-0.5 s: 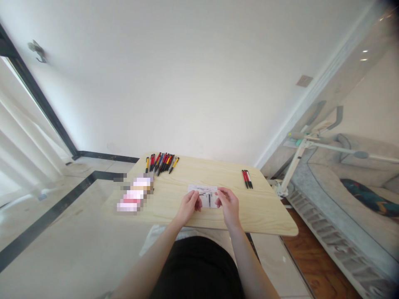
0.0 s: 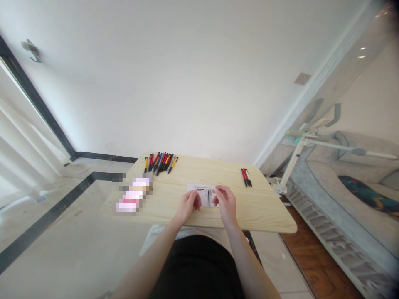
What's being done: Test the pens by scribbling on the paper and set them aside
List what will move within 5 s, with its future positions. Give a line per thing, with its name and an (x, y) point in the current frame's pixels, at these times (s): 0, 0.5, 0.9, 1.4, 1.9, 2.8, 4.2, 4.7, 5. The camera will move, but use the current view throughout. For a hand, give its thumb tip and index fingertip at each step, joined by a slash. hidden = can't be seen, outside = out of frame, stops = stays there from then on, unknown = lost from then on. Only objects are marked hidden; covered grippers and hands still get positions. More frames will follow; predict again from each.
thin dark pen refill: (209, 198) (209, 198) (209, 198) (209, 198) (203, 198) (194, 198) (213, 190) (218, 189) (215, 189)
left hand: (196, 190)/(200, 201) (192, 189)/(193, 197) (191, 189)/(192, 195) (190, 189)/(192, 195) (189, 188)/(191, 195) (187, 188)/(189, 194) (188, 188)/(190, 194) stops
right hand: (218, 190)/(217, 188) (213, 194)/(212, 192) (220, 191)/(220, 196) (211, 201)/(210, 201) (207, 201)/(208, 203) (198, 201)/(197, 201) (222, 189)/(223, 188) (225, 190)/(226, 189) (221, 191)/(222, 190)

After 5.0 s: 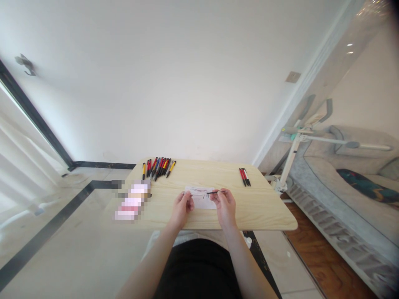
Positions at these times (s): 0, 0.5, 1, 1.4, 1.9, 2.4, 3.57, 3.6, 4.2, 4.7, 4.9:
thin dark pen refill: (211, 192) (208, 194) (206, 195) (202, 195) (198, 197) stops
right hand: (219, 193)/(220, 191) (217, 196)/(218, 194) (215, 196)/(216, 195) (210, 197)/(211, 196) (203, 201)/(204, 199) (215, 192)/(214, 191) (209, 196)/(205, 196) (209, 196)/(205, 196) (206, 197)/(205, 195) (206, 194)/(205, 195) (212, 191)/(210, 190)

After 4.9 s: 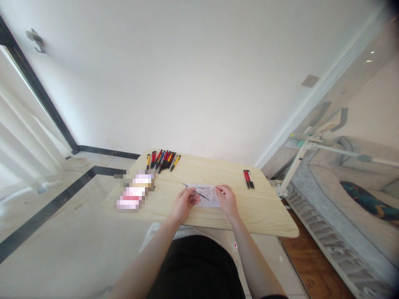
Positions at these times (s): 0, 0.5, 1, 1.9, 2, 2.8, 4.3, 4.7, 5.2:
right hand: (216, 189)/(214, 188) (225, 195)/(222, 193) (225, 197)/(221, 195) (221, 198)/(217, 196) (220, 198)/(216, 196) (217, 201)/(216, 196) (207, 196)/(209, 194) (212, 194)/(211, 194) (219, 191)/(217, 191)

